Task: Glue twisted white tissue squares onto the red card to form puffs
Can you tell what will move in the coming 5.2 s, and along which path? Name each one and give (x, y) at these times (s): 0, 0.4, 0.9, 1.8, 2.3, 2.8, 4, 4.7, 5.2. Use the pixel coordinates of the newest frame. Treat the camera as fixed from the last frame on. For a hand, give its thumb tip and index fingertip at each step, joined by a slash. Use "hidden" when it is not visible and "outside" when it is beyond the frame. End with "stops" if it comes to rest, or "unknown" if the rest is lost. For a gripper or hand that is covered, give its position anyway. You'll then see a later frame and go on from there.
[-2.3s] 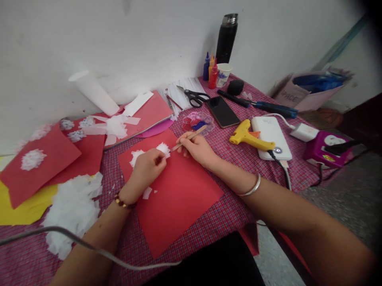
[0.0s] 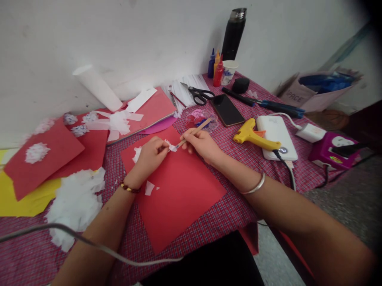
wooden-handled craft tool: (193, 133) (187, 140) (184, 143) (191, 139) (185, 149) (186, 146) (197, 131) (185, 140) (193, 134)
white tissue square: (149, 188) (149, 188) (149, 188) (150, 184) (157, 166) (159, 161) (177, 145) (170, 148) hidden
left hand: (167, 149)/(169, 152) (166, 149)/(168, 150) (168, 148)/(167, 152) (144, 191)/(148, 188) (156, 168)/(152, 169) (157, 162)/(155, 161) (169, 145)/(169, 148) (169, 145)/(169, 147) (110, 143)/(115, 148)
right hand: (183, 134)/(182, 140) (175, 145)/(174, 150) (173, 147)/(171, 152) (180, 142)/(180, 147) (171, 154)/(170, 158) (172, 152)/(170, 152) (185, 135)/(183, 138) (177, 145)/(174, 150) (185, 135)/(184, 137)

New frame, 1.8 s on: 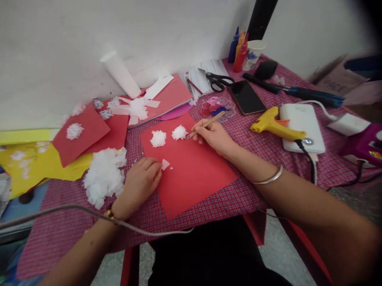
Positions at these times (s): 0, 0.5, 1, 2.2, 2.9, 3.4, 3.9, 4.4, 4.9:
wooden-handled craft tool: (205, 125) (200, 132) (201, 130) (212, 117) (199, 127) (209, 119) (212, 122) (211, 124) (205, 129)
white tissue square: (165, 164) (172, 148) (175, 142) (191, 130) (184, 134) hidden hidden hidden hidden
left hand: (160, 170)/(162, 168) (171, 150)/(167, 151) (173, 143)/(170, 143) (183, 131)/(183, 134) (183, 131)/(183, 134) (133, 122)/(137, 128) (108, 210)/(118, 199) (106, 203)/(114, 199) (114, 201)/(119, 204)
right hand: (195, 128)/(194, 132) (186, 136)/(185, 140) (187, 134)/(186, 134) (199, 121)/(197, 124) (191, 131)/(188, 136) (200, 120)/(199, 123) (199, 125)/(198, 126) (199, 128)/(198, 128) (194, 134)/(195, 133)

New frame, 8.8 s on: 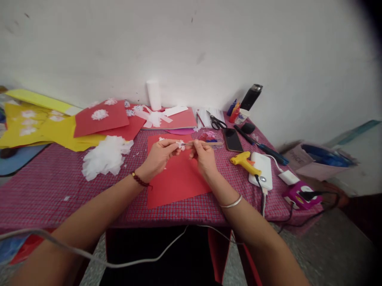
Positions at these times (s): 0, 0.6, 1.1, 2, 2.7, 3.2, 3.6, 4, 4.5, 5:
wooden-handled craft tool: (203, 144) (201, 136) (203, 141) (197, 145) (200, 143) (200, 144) (201, 144) (195, 145) (195, 143) (202, 141)
white tissue square: (181, 147) (185, 135) (186, 142) (183, 146) hidden hidden hidden hidden hidden hidden
white tissue square: hidden hidden hidden hidden hidden hidden (119, 158) (170, 143) (171, 145) (181, 141)
left hand: (181, 144)/(181, 144) (183, 133)/(185, 132) (183, 146)/(182, 149) (182, 144)/(182, 148) (172, 128)/(173, 134) (105, 172)/(113, 170) (120, 157)/(118, 160) (173, 147)/(170, 147) (171, 142)/(173, 146) (180, 143)/(180, 140)
right hand: (194, 139)/(189, 143) (199, 133)/(198, 135) (199, 140)/(197, 140) (191, 147)/(187, 148) (198, 141)/(196, 143) (194, 144)/(192, 145) (194, 143)/(193, 144) (189, 144)/(187, 145) (190, 142)/(186, 144) (198, 136)/(193, 137)

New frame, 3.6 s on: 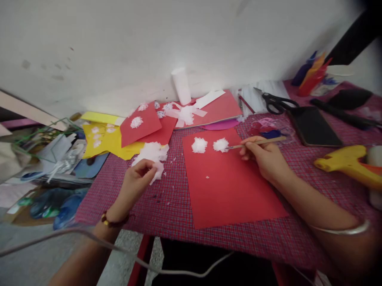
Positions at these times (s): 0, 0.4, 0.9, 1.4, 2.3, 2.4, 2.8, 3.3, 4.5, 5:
wooden-handled craft tool: (257, 143) (252, 150) (251, 147) (266, 143) (278, 131) (276, 133) (270, 135) (255, 141) (264, 143) (265, 142)
white tissue square: (158, 169) (212, 148) (214, 151) (228, 146) (245, 128) (247, 129) (242, 137) (234, 145) hidden hidden
left hand: (159, 168)/(157, 171) (217, 153)/(212, 152) (213, 146)/(215, 151) (226, 148)/(225, 143) (239, 130)/(238, 130) (235, 141)/(235, 138) (227, 143)/(224, 146) (226, 143)/(222, 145) (166, 138)/(165, 140) (150, 184)/(151, 178)
right hand: (245, 143)/(243, 144) (241, 149)/(237, 151) (242, 145)/(235, 148) (257, 136)/(247, 137) (269, 126)/(269, 128) (267, 128)/(267, 129) (259, 132)/(258, 135) (242, 141)/(239, 144) (248, 141)/(247, 145) (250, 143)/(247, 144)

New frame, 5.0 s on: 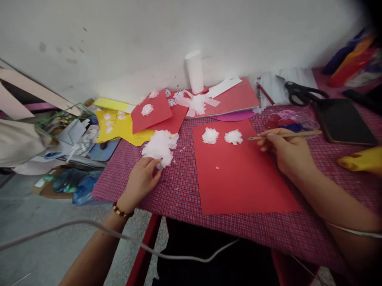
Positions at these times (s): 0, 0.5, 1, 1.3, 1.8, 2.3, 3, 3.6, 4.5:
wooden-handled craft tool: (284, 135) (284, 136) (283, 137) (286, 139) (276, 140) (285, 136) (290, 127) (276, 135) (259, 141)
white tissue square: hidden hidden (191, 146) (233, 137) (235, 138) (243, 133) (253, 132) (248, 139) (238, 139)
left hand: (159, 170)/(160, 165) (162, 171)/(161, 175) (186, 146)/(182, 149) (230, 137)/(224, 139) (234, 138)/(228, 140) (239, 135)/(235, 134) (250, 138)/(249, 139) (237, 137)/(235, 139) (238, 136)/(235, 139)
right hand: (267, 135)/(263, 136) (266, 135)/(262, 136) (266, 132)/(262, 136) (267, 135)/(261, 137) (263, 136)/(257, 139) (269, 134)/(261, 133) (272, 128)/(264, 132) (259, 137)/(255, 136) (249, 140)/(240, 140)

